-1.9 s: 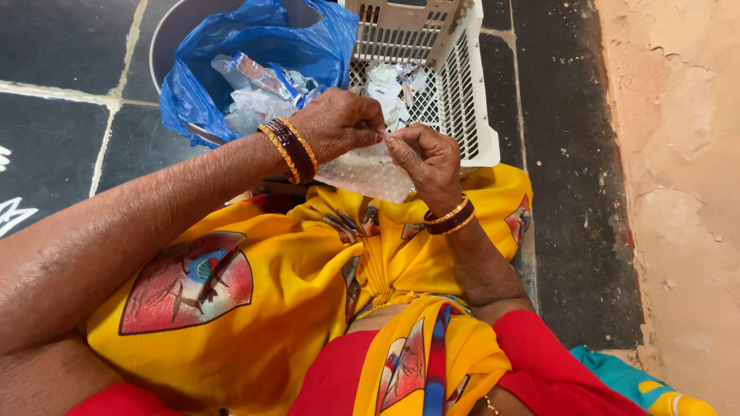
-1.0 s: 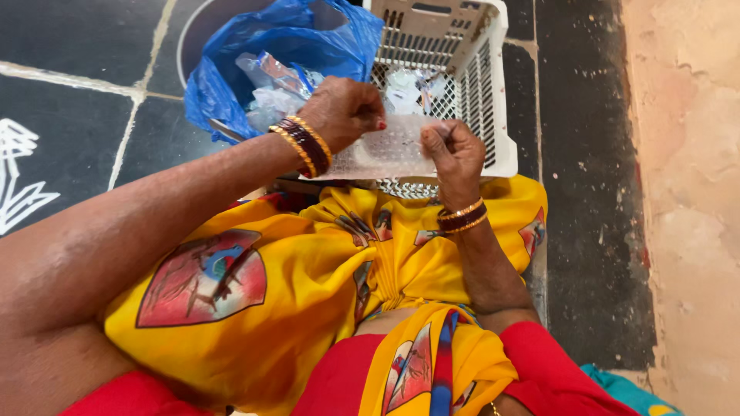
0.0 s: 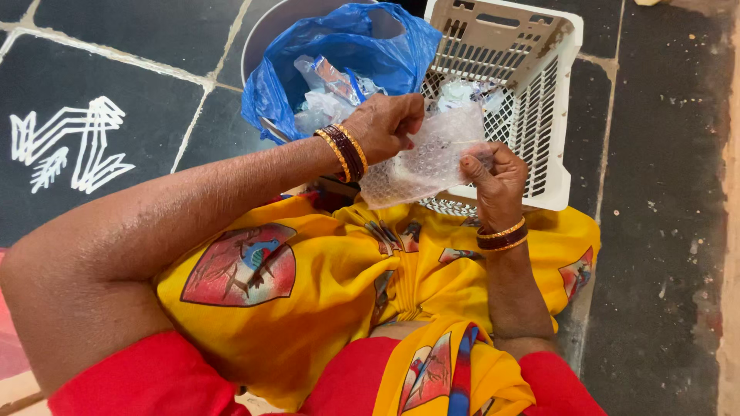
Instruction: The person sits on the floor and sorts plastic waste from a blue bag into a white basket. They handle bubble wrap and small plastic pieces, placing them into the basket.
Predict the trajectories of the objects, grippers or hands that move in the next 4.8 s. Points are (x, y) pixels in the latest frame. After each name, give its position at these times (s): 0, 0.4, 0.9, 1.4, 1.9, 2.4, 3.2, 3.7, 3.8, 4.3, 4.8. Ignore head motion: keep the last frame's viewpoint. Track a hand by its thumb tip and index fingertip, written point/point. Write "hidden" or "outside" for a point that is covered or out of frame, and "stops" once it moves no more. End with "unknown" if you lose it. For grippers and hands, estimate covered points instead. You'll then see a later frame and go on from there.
long clear bubble wrap piece: (425, 156) (432, 158) (390, 69) (314, 52) stops
crumpled white paper scrap: hidden hidden hidden hidden hidden (460, 98) (436, 111) (444, 101) (443, 105) (430, 106) (414, 130)
left hand: (411, 146)/(407, 128) (413, 157)/(411, 131) (357, 81)/(351, 83) (366, 119)/(335, 72) (385, 132)/(367, 93) (388, 132)/(377, 98) (419, 117)/(418, 118) (433, 145)/(423, 106) (427, 133)/(421, 110) (411, 93)/(409, 82) (416, 109)/(419, 101)
right hand: (469, 160)/(473, 155) (472, 156)/(479, 154) (480, 137)/(481, 131) (437, 165)/(424, 128) (431, 163)/(425, 156) (457, 110)/(463, 110) (448, 129)/(449, 105) (449, 121)/(444, 130) (448, 121)/(440, 134) (438, 130)/(432, 143) (420, 141)/(444, 95)

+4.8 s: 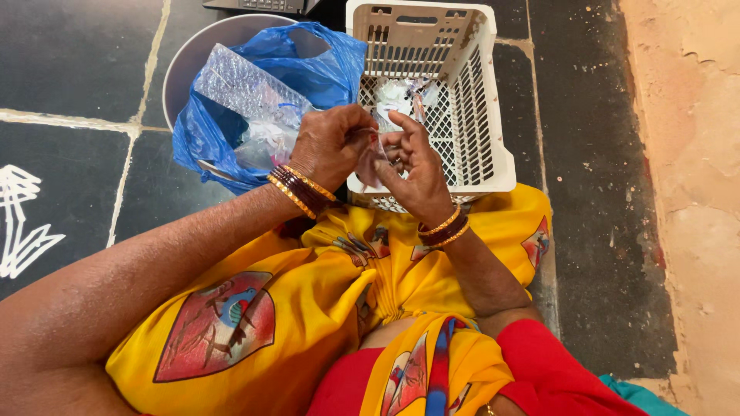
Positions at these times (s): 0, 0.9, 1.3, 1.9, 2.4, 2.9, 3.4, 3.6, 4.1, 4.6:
long clear bubble wrap piece: (245, 88) (245, 88) (245, 88) (239, 90) (246, 130) stops
crumpled white paper scrap: (370, 162) (262, 148) (216, 142) stops
translucent whitish bubble wrap piece: (377, 141) (377, 141) (377, 141) hidden hidden hidden hidden hidden (395, 145) (395, 102)
left hand: (367, 135)/(369, 127) (258, 110)/(237, 73) (301, 218)/(290, 153) (226, 122)/(214, 118) (218, 133)/(212, 116) (236, 122)/(206, 77) (348, 232)/(365, 178) (345, 224)/(369, 176) (344, 225)/(366, 177) (376, 177)/(376, 106)
right hand: (378, 165)/(392, 116) (412, 142)/(411, 136) (382, 124)/(379, 120) (264, 107)/(259, 59) (284, 169)/(260, 142) (293, 130)/(290, 120) (382, 170)/(377, 123) (372, 170)/(358, 137) (398, 145)/(397, 142) (449, 105)/(452, 97)

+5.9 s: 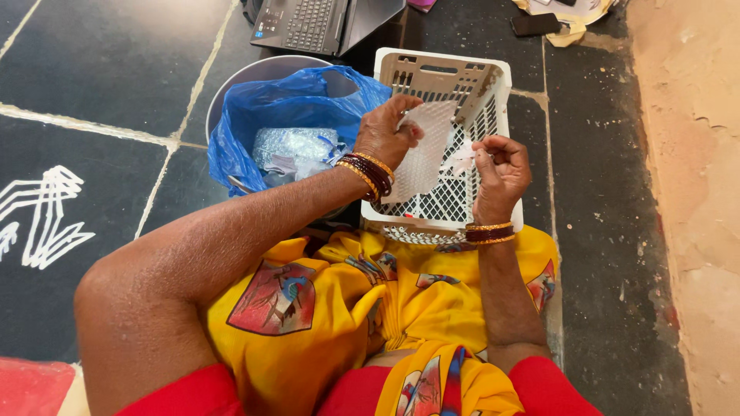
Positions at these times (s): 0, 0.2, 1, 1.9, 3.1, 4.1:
translucent whitish bubble wrap piece: (421, 148) (421, 146) (421, 157) (419, 180) (416, 164) (409, 180)
left hand: (411, 127)/(418, 105) (412, 124)/(418, 113) (425, 128)/(417, 129) (420, 135)/(412, 137) (425, 123)/(416, 127) (429, 139)/(424, 139)
right hand: (478, 151)/(492, 142) (471, 150)/(478, 139) (456, 145)/(457, 142) (454, 158)/(453, 163) (459, 157)/(459, 154) (455, 162)/(454, 166)

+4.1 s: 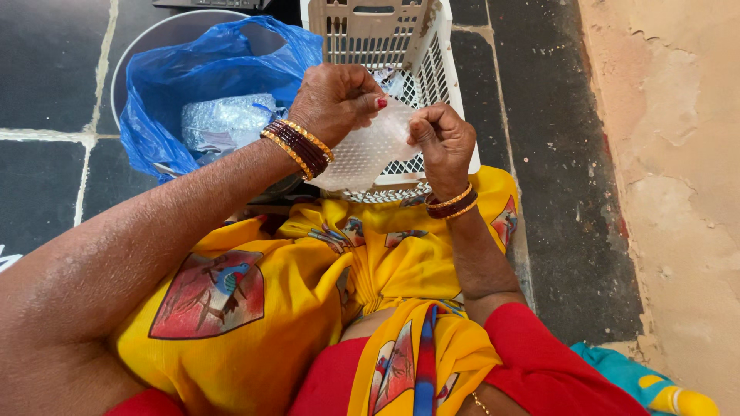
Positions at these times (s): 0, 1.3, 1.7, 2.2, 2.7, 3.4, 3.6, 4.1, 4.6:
translucent whitish bubble wrap piece: (368, 147) (360, 147) (369, 141) (373, 144) (381, 144) (383, 158) (386, 159) (384, 158) (377, 164)
left hand: (382, 98)/(378, 98) (378, 101)/(369, 102) (381, 100)/(375, 102) (387, 107)/(381, 107) (387, 111)/(381, 110) (388, 123)/(386, 119) (393, 123)/(391, 119) (393, 124)/(389, 120) (389, 122)/(380, 121)

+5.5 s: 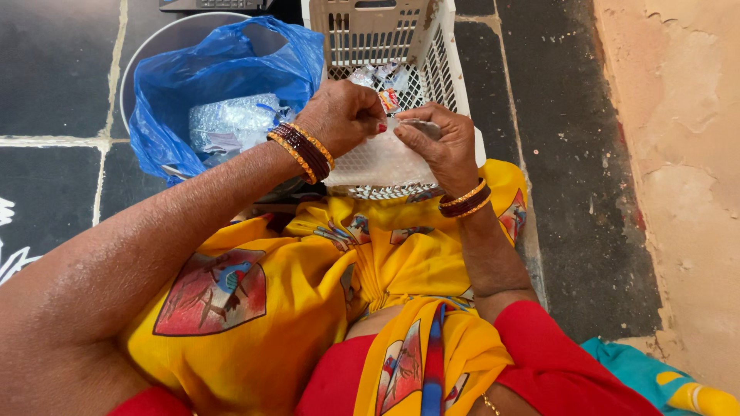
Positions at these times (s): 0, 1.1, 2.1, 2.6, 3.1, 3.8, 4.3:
left hand: (382, 124)/(378, 122) (389, 131)/(385, 126) (379, 121)/(373, 118) (384, 128)/(379, 125) (376, 124)/(374, 127) (368, 119)/(367, 121) (364, 120)/(368, 123)
right hand: (400, 130)/(400, 122) (404, 130)/(408, 135) (416, 128)/(414, 123) (422, 131)/(422, 132) (395, 134)/(397, 130) (405, 134)/(405, 133) (402, 133)/(406, 128)

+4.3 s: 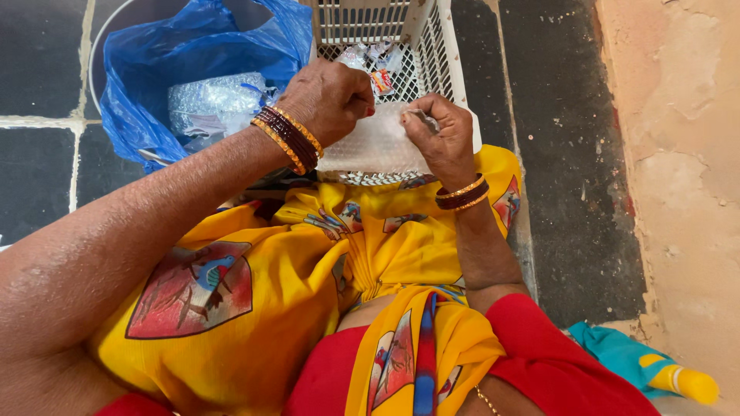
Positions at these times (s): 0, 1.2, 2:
left hand: (361, 103)/(365, 106) (392, 99)/(389, 95) (370, 116)/(360, 106)
right hand: (401, 118)/(405, 112) (392, 111)/(394, 101) (388, 115)/(392, 120)

